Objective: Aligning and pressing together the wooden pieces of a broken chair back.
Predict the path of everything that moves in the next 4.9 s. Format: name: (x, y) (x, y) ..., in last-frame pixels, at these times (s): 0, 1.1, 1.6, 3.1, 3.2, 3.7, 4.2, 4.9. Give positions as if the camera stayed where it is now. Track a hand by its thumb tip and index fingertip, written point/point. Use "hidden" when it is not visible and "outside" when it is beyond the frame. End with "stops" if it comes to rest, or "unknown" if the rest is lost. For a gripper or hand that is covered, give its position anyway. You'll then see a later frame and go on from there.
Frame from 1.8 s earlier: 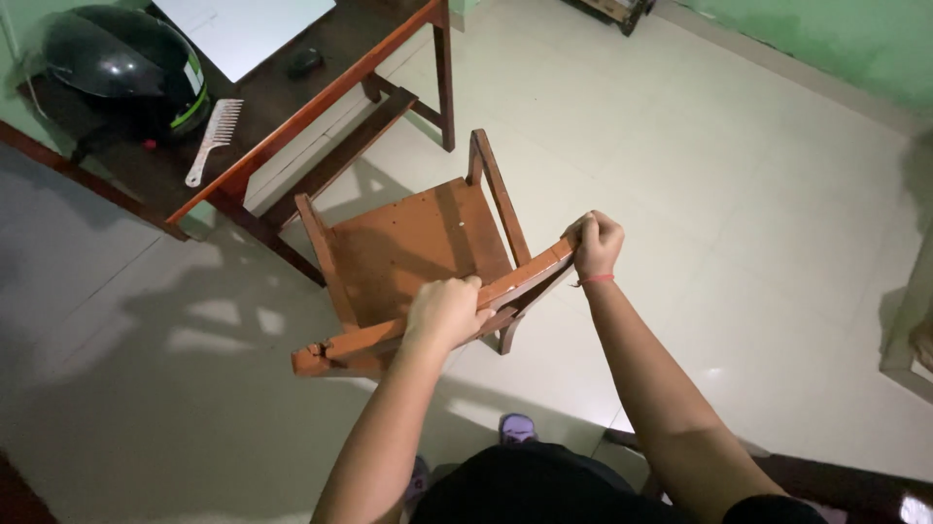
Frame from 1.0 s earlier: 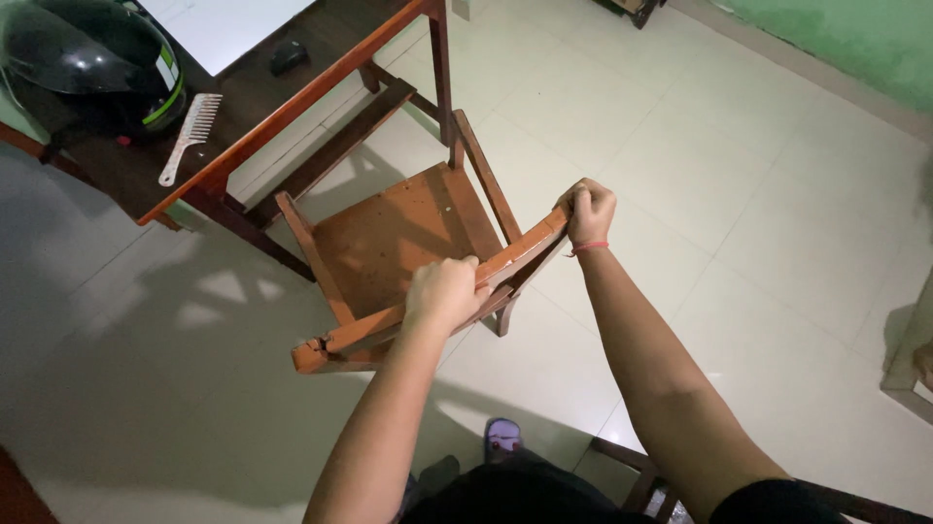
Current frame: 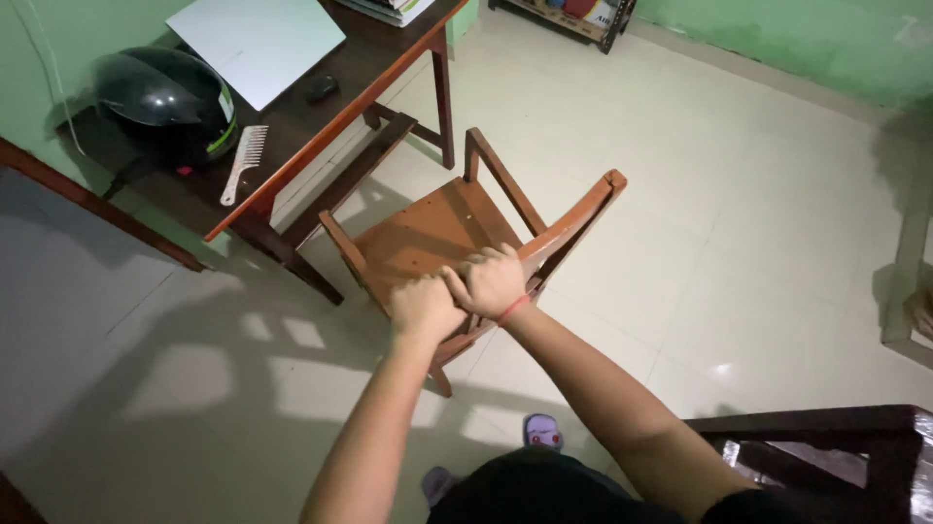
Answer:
brown wooden armchair: (459, 250) (442, 268) (473, 242) (473, 230) (476, 230) (467, 256) (439, 268) (425, 255)
left hand: (461, 295)/(443, 297) (503, 318)/(479, 311) (551, 253)/(535, 208) (543, 233)/(533, 204) (517, 256)/(497, 232) (470, 318)/(453, 299) (462, 304)/(452, 290) (424, 303)/(418, 290)
right hand: (444, 271)/(463, 279) (482, 291)/(496, 293) (596, 160)/(619, 138) (590, 136)/(588, 135) (581, 141)/(583, 144) (451, 285)/(471, 296) (452, 281)/(469, 294) (418, 265)/(434, 282)

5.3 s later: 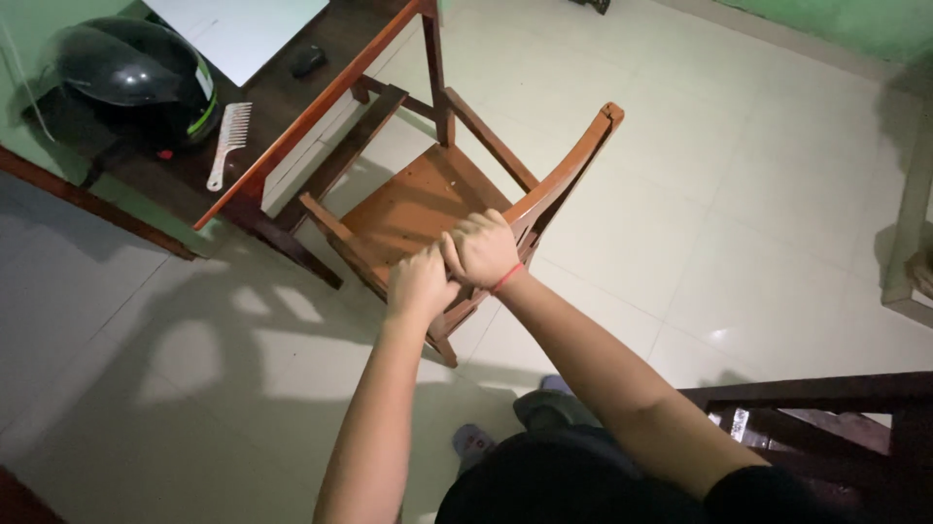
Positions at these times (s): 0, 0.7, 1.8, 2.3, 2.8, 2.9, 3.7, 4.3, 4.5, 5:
brown wooden armchair: (449, 215) (495, 163) (503, 130) (512, 152) (465, 185) (455, 187) (441, 200) (461, 193) (469, 186) (509, 137)
left hand: (458, 275)/(442, 249) (580, 161)/(558, 121) (585, 116)/(570, 100) (586, 152)/(563, 82) (498, 226)/(484, 218) (493, 219)/(481, 220) (481, 230)/(471, 220) (471, 223)/(461, 219) (481, 236)/(466, 217) (569, 174)/(539, 151)
right hand: (444, 237)/(460, 249) (598, 86)/(635, 88) (592, 44)/(608, 46) (547, 111)/(552, 100) (488, 197)/(497, 206) (483, 196)/(497, 205) (473, 195)/(480, 207) (468, 197)/(475, 203) (476, 198)/(482, 200) (610, 80)/(632, 59)

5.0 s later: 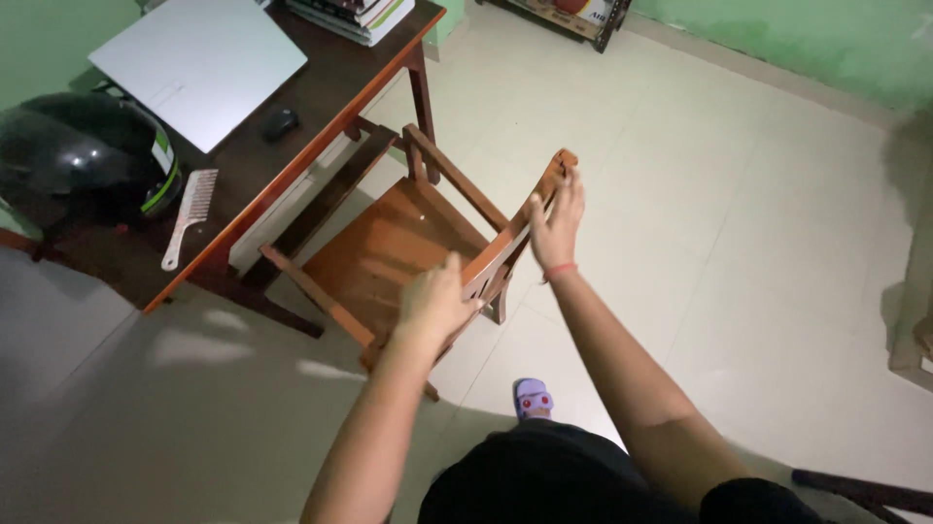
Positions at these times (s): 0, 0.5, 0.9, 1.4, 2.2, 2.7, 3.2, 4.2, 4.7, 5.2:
brown wooden armchair: (423, 259) (436, 232) (434, 226) (429, 230) (412, 272) (361, 302) (352, 311) (397, 270) (445, 229) (450, 227)
left hand: (484, 306)/(455, 276) (515, 225)/(510, 204) (517, 217)/(508, 199) (518, 204)/(496, 161) (437, 342)/(406, 320) (428, 339)/(407, 330) (420, 340)/(396, 338) (427, 339)/(396, 329) (539, 213)/(515, 174) (529, 213)/(513, 196)
right hand: (534, 196)/(558, 172) (534, 157)/(550, 137) (528, 144)/(542, 125) (515, 128)/(532, 116) (411, 307)/(425, 307) (402, 308)/(416, 313) (394, 310)/(408, 319) (406, 304)/(417, 297) (529, 146)/(560, 128) (530, 147)/(561, 125)

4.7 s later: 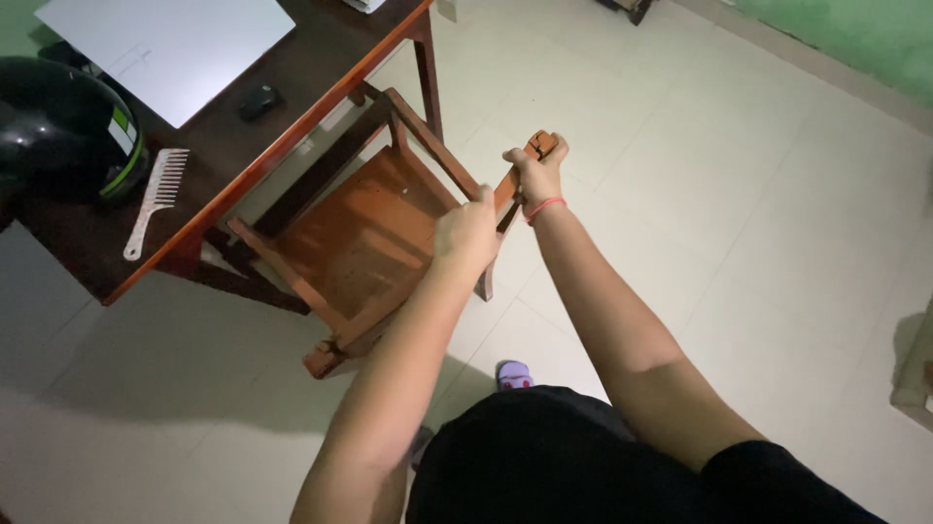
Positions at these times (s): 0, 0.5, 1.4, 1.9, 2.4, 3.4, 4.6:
brown wooden armchair: (401, 240) (397, 245) (411, 242) (389, 259) (379, 275) (390, 256) (405, 247)
left hand: (500, 236)/(479, 190) (489, 235)/(474, 214) (427, 309)/(399, 256) (360, 362)/(348, 341) (389, 369)/(369, 339) (374, 304)/(372, 287) (471, 276)/(454, 270)
right hand: (504, 155)/(546, 134) (505, 156)/(544, 132) (502, 149)/(550, 129) (319, 343)/(340, 322) (358, 334)/(373, 331) (463, 226)/(470, 210) (539, 92)/(530, 111)

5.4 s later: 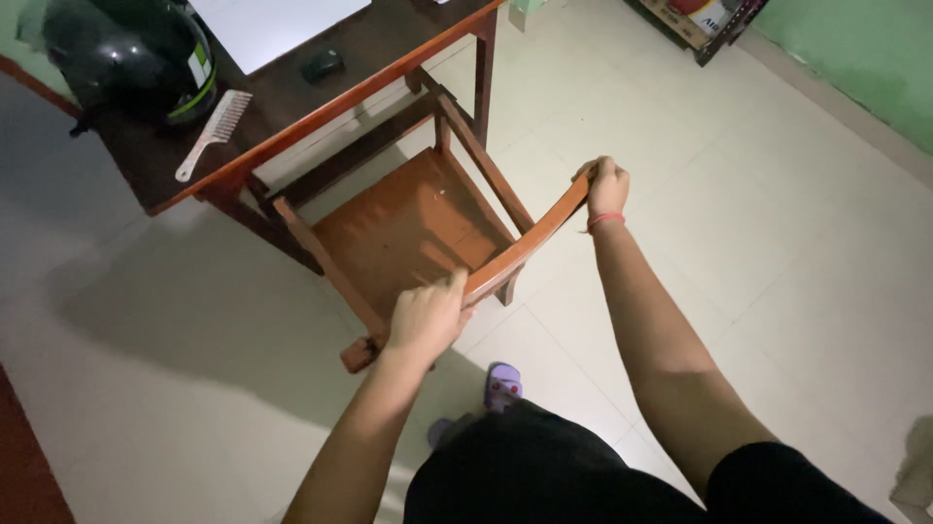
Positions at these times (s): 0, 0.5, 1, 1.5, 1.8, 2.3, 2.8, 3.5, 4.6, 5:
brown wooden armchair: (430, 250) (423, 244) (431, 250) (426, 238) (437, 223) (448, 220) (448, 220) (448, 220) (478, 283) (486, 305)
left hand: (472, 310)/(455, 276) (403, 331)/(373, 299) (426, 336)/(399, 316) (441, 328)/(411, 276) (536, 260)/(506, 211) (588, 122)/(559, 82) (548, 50)/(489, 9) (527, 39)/(476, 53) (544, 139)/(513, 167) (548, 168)/(519, 194)
right hand: (603, 154)/(584, 171) (475, 259)/(539, 235) (470, 253)/(542, 236) (521, 208)/(584, 191) (560, 156)/(591, 117) (612, 106)/(609, 62) (578, 14)/outside (537, 19)/(496, 17) (480, 88)/(462, 101) (488, 104)/(468, 117)

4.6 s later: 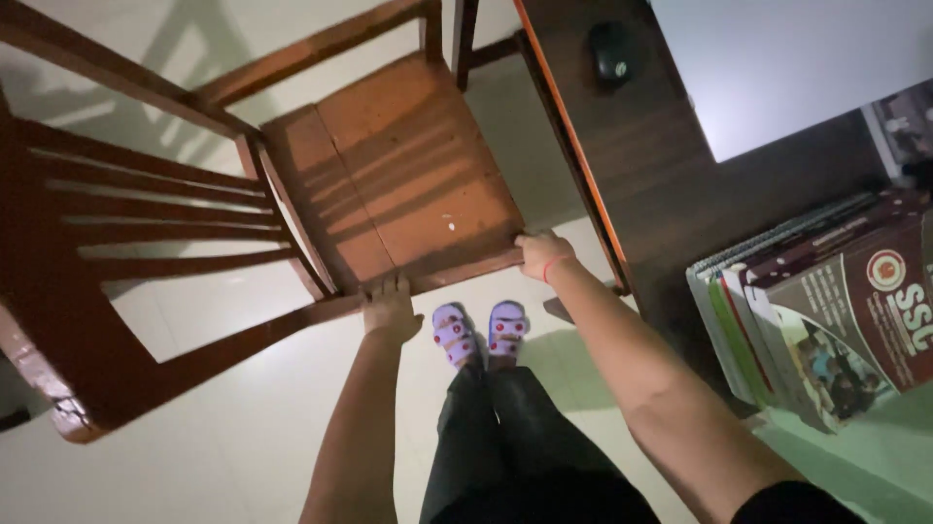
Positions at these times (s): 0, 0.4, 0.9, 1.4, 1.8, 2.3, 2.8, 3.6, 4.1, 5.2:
brown wooden armchair: (299, 204) (274, 206) (232, 202) (209, 209) (215, 203) (224, 196) (222, 190) (222, 207) (208, 205) (227, 195)
left hand: (422, 320)/(400, 273) (387, 313)/(367, 270) (297, 313)/(266, 265) (241, 310)/(222, 275) (240, 309)/(217, 269) (278, 304)/(231, 262) (385, 279)/(389, 231) (378, 297)/(385, 248) (249, 325)/(237, 278) (268, 322)/(244, 272)
right hand: (523, 268)/(519, 244) (494, 269)/(491, 243) (408, 283)/(394, 244) (274, 283)/(254, 273) (285, 278)/(258, 270) (346, 271)/(335, 242) (454, 246)/(450, 222) (456, 256)/(448, 243) (324, 306)/(297, 264) (320, 285)/(295, 260)

